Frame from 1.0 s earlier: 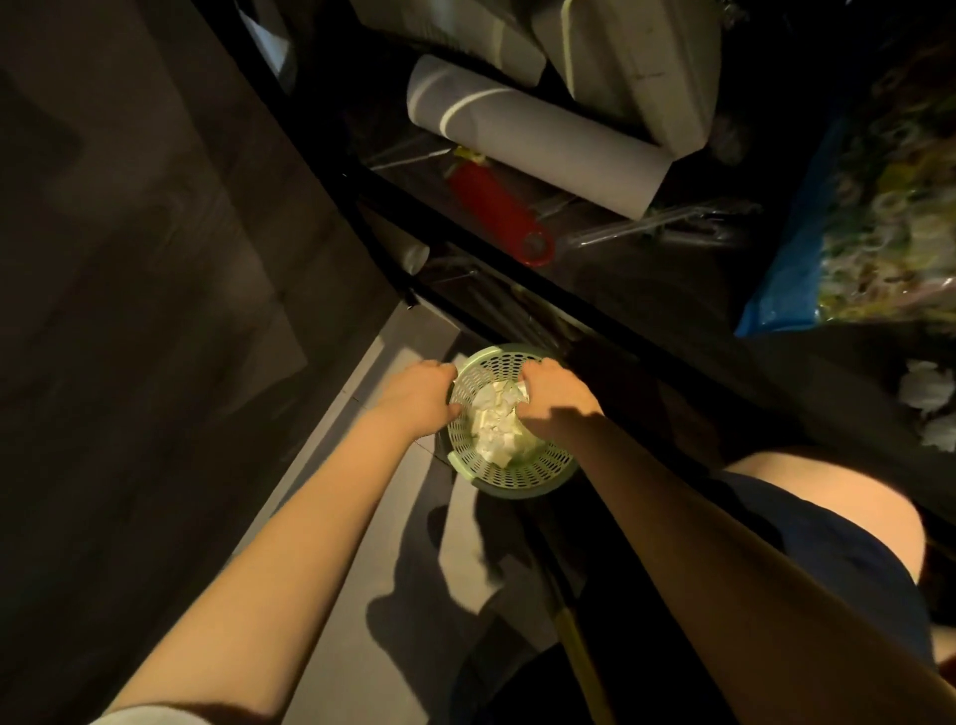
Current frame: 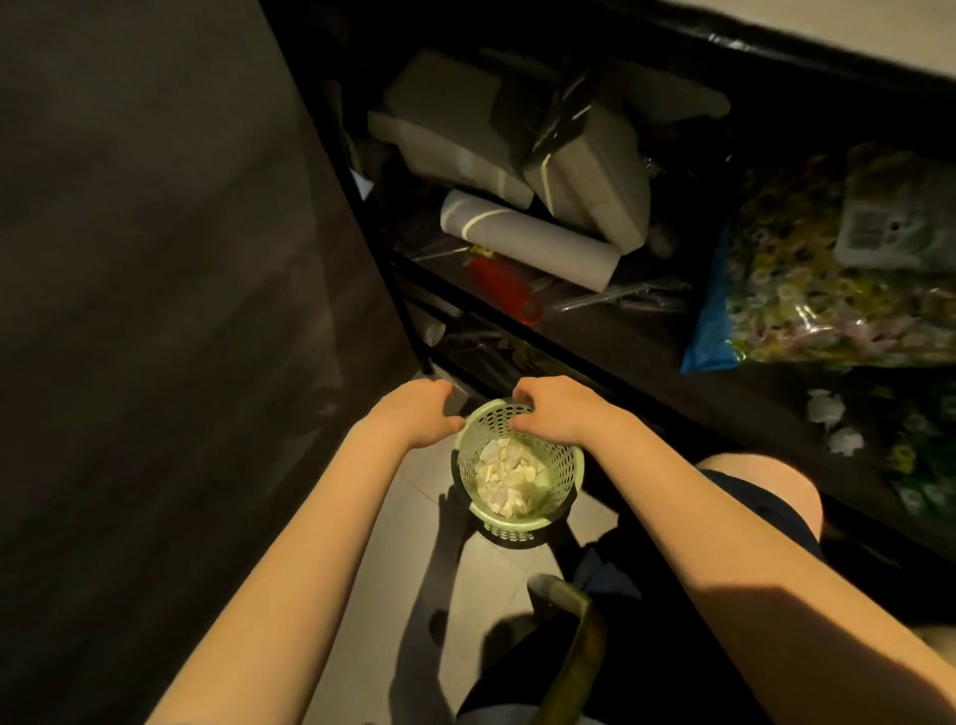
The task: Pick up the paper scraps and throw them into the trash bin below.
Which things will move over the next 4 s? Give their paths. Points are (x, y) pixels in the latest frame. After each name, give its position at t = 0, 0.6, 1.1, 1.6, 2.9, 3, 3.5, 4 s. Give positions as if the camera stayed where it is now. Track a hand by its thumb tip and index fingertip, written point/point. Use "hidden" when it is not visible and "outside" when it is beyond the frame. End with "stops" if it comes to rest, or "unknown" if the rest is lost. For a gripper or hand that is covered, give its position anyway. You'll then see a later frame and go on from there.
left hand: (464, 418)/(449, 389) (458, 252)/(442, 195) outside outside outside outside outside outside
right hand: (505, 421)/(511, 395) (569, 274)/(569, 214) outside outside outside outside outside outside

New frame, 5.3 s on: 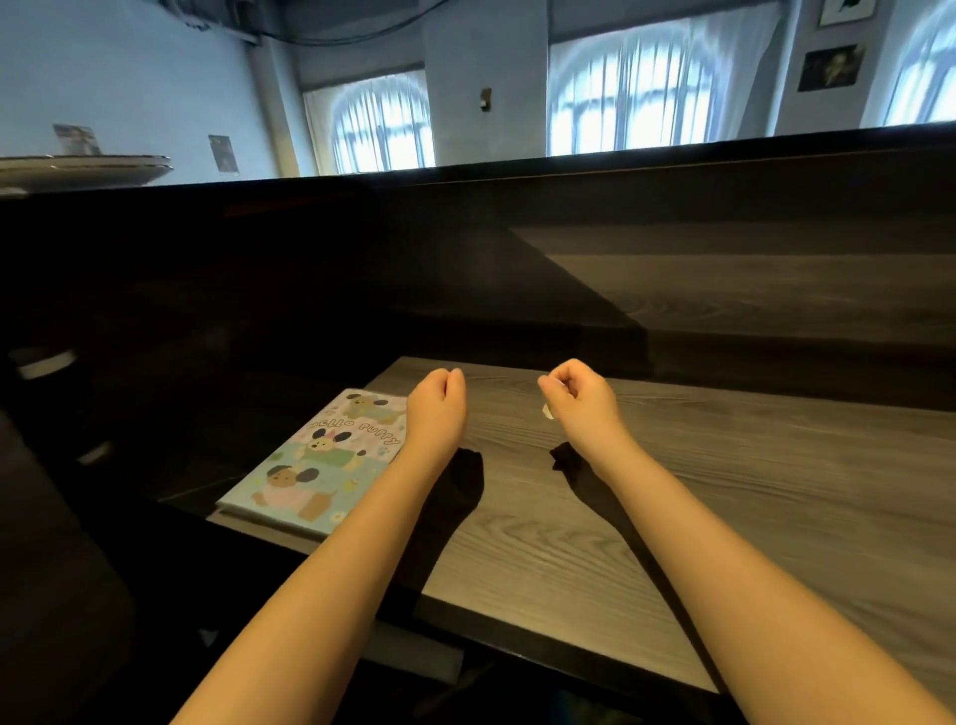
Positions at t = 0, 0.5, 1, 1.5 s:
narrow cream paper scrap: (548, 411) (440, 490) outside outside
left hand: (455, 370)/(454, 400) (303, 450)/(295, 506) outside outside
right hand: (540, 377)/(539, 387) (412, 455)/(417, 485) outside outside

